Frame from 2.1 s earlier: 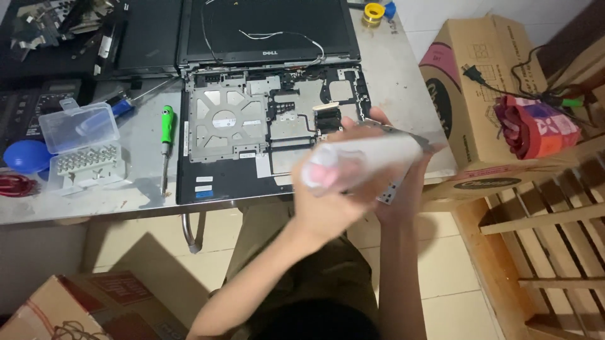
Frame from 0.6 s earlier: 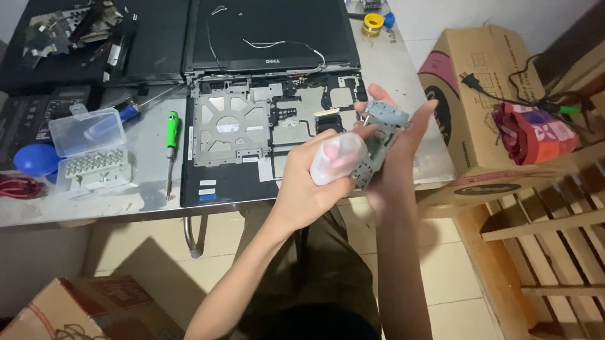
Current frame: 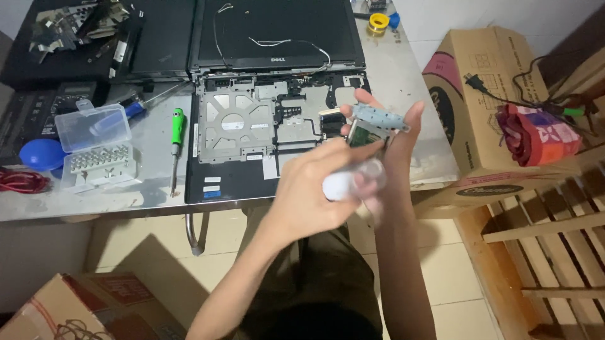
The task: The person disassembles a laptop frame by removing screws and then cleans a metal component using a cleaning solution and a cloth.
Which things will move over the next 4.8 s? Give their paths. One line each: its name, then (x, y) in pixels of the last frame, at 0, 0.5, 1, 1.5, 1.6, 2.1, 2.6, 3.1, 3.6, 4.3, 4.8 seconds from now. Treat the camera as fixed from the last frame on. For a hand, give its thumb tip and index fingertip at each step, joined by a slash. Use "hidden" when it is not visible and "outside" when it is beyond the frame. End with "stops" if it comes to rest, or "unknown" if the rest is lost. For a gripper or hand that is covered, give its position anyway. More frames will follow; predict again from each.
white and pink cleaning brush: (354, 180) (339, 186) (335, 183) (326, 168) (327, 166) (376, 205) (353, 161) (343, 150) (337, 176) (375, 182) (360, 171)
metal touchpad module with green circuit board: (374, 135) (372, 147) (394, 149) (400, 153) (397, 150) (381, 152) (402, 164) (395, 168) (407, 147) (426, 147) (426, 148)
left hand: (366, 184)/(375, 157) (366, 203)/(358, 162) (357, 198)/(346, 165) (352, 167)/(338, 142) (349, 166)/(342, 143) (408, 231)/(392, 177) (382, 180)/(346, 142) (354, 153)/(346, 125) (365, 184)/(346, 156) (395, 193)/(380, 166) (384, 185)/(371, 150)
right hand: (422, 106)/(356, 93) (421, 123)/(347, 101) (440, 125)/(380, 98) (448, 130)/(391, 101) (443, 129)/(389, 99) (429, 132)/(375, 108) (445, 146)/(371, 118) (436, 144)/(374, 121) (428, 128)/(406, 122) (503, 136)/(428, 108) (487, 133)/(423, 121)

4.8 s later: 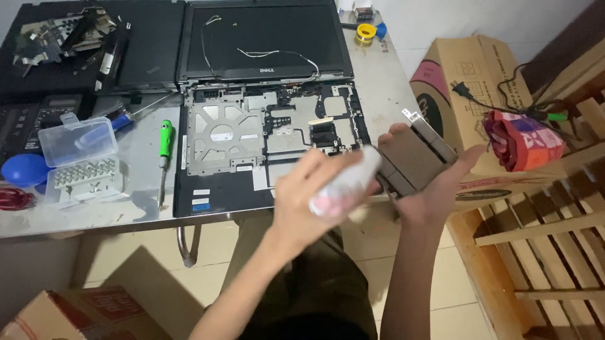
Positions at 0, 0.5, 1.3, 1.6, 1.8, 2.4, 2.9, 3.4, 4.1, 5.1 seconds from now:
white and pink cleaning brush: (347, 181) (340, 157) (353, 182) (358, 189) (319, 151) (344, 175) (358, 186) (308, 149) (298, 158) (313, 169)
metal touchpad module with green circuit board: (411, 157) (412, 161) (407, 160) (395, 154) (398, 164) (395, 176) (374, 146) (372, 171) (360, 173) (360, 184)
left hand: (371, 194)/(357, 160) (364, 164)/(348, 142) (371, 198)/(360, 162) (384, 196)/(366, 168) (341, 155)/(321, 146) (368, 184)/(346, 162) (393, 188)/(364, 162) (331, 149)/(309, 126) (322, 161)/(298, 134) (343, 176)/(322, 155)
right hand: (469, 142)/(408, 131) (490, 151)/(408, 120) (466, 149)/(378, 136) (456, 157)/(389, 130) (477, 152)/(399, 116) (444, 157)/(383, 131) (425, 152)/(368, 136) (389, 148)/(377, 145) (368, 152)/(371, 150) (338, 174)/(346, 166)

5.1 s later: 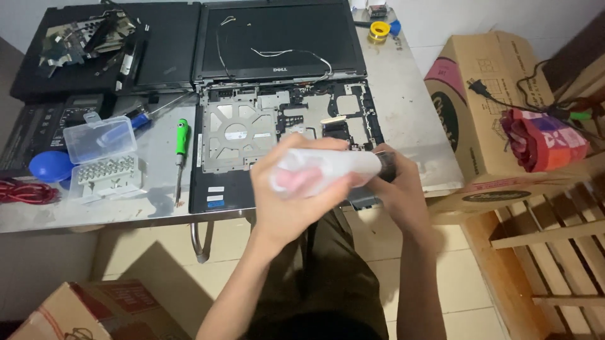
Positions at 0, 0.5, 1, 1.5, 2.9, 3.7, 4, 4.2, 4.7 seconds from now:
white and pink cleaning brush: (327, 169) (309, 162) (318, 173) (321, 163) (319, 158) (298, 153) (292, 154) (325, 180) (328, 176)
metal touchpad module with green circuit board: (372, 184) (361, 192) (366, 186) (374, 172) (374, 168) (373, 156) (378, 155) (384, 151) (382, 149)
left hand: (357, 176)/(336, 155) (340, 168)/(321, 153) (351, 175)/(339, 155) (351, 168)/(335, 148) (348, 160)/(324, 144) (325, 152)/(302, 132) (321, 145)/(302, 134) (351, 185)/(335, 167) (356, 178)/(340, 159)
right hand: (350, 174)/(358, 166) (348, 183)/(345, 181) (348, 184)/(354, 187) (360, 170)/(358, 169) (388, 155)/(404, 151) (387, 153)/(397, 137) (399, 150)/(402, 129) (414, 144)/(405, 127) (413, 144)/(405, 121)

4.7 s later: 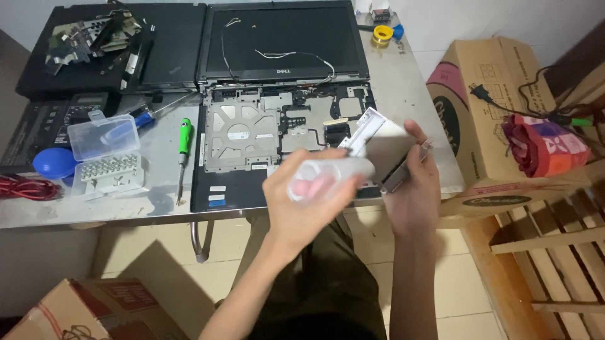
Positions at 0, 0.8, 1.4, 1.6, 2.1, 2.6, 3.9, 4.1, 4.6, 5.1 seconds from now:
white and pink cleaning brush: (330, 176) (319, 147) (321, 153) (317, 142) (315, 170) (319, 165) (303, 156) (321, 178) (307, 160) (303, 153)
metal touchpad module with green circuit board: (384, 150) (388, 152) (385, 154) (377, 156) (370, 169) (373, 151) (382, 144) (377, 144) (372, 152) (361, 156)
left hand: (358, 178)/(342, 160) (352, 155)/(332, 146) (348, 153)/(336, 151) (349, 143)/(329, 142) (347, 153)/(330, 144) (347, 139)/(329, 137) (340, 163)/(317, 129) (353, 195)/(344, 159) (343, 163)/(322, 133) (339, 154)/(312, 119)
right hand: (414, 146)/(406, 123) (402, 158)/(413, 117) (392, 159)/(406, 118) (385, 160)/(397, 127) (381, 160)/(382, 134) (349, 179)/(379, 143) (393, 152)/(404, 135) (385, 154)/(393, 140) (362, 167)/(370, 146) (359, 169)/(364, 153)

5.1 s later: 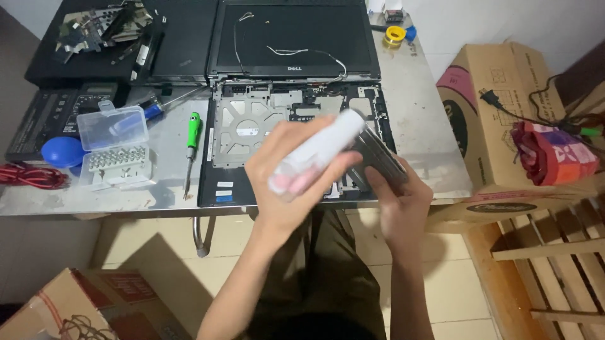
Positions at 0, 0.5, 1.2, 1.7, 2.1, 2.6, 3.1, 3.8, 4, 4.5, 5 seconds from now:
white and pink cleaning brush: (319, 153) (319, 145) (366, 187) (333, 159) (321, 163) (301, 153) (344, 167) (339, 157) (270, 139) (304, 160) (281, 154)
metal touchpad module with green circuit board: (372, 159) (381, 164) (381, 151) (392, 150) (391, 149) (389, 157) (394, 177) (392, 177) (438, 176) (472, 179) (478, 180)
left hand: (355, 156)/(329, 119) (354, 145)/(330, 116) (395, 203)/(379, 177) (356, 162)/(340, 134) (352, 163)/(332, 135) (336, 154)/(313, 126) (374, 176)/(360, 151) (369, 164)/(352, 145) (304, 141)/(285, 131) (326, 182)/(314, 162) (308, 178)/(293, 162)
right hand: (370, 171)/(375, 156) (383, 173)/(389, 156) (394, 196)/(400, 161) (387, 178)/(394, 153) (407, 173)/(399, 150) (420, 160)/(424, 143) (441, 150)/(378, 133) (428, 154)/(379, 128) (475, 160)/(422, 130) (512, 167)/(461, 138) (513, 172)/(467, 140)

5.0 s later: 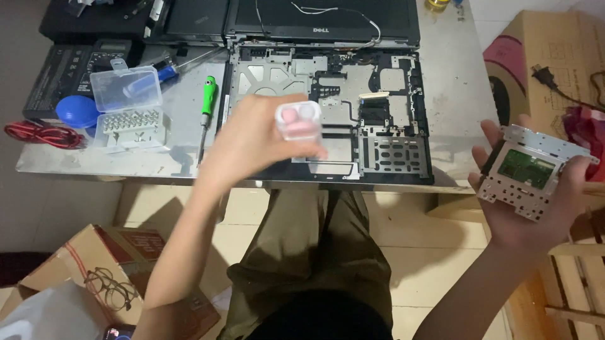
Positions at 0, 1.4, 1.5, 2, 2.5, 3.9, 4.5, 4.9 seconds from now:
white and pink cleaning brush: (300, 127) (357, 152) (359, 155) (359, 145) (353, 144) (349, 143) (372, 145) (354, 126)
metal touchpad module with green circuit board: (527, 171) (492, 170) (471, 169) (463, 171) stops
left hand: (328, 155)/(312, 136) (368, 162)/(359, 140) (370, 186)/(359, 165) (374, 179)/(364, 161) (363, 175)/(360, 154) (367, 173)/(353, 154) (382, 162)/(370, 152) (372, 146)/(360, 126)
right hand: (577, 166)/(518, 123) (530, 152)/(480, 126) (506, 146)/(456, 128) (494, 145)/(450, 132) stops

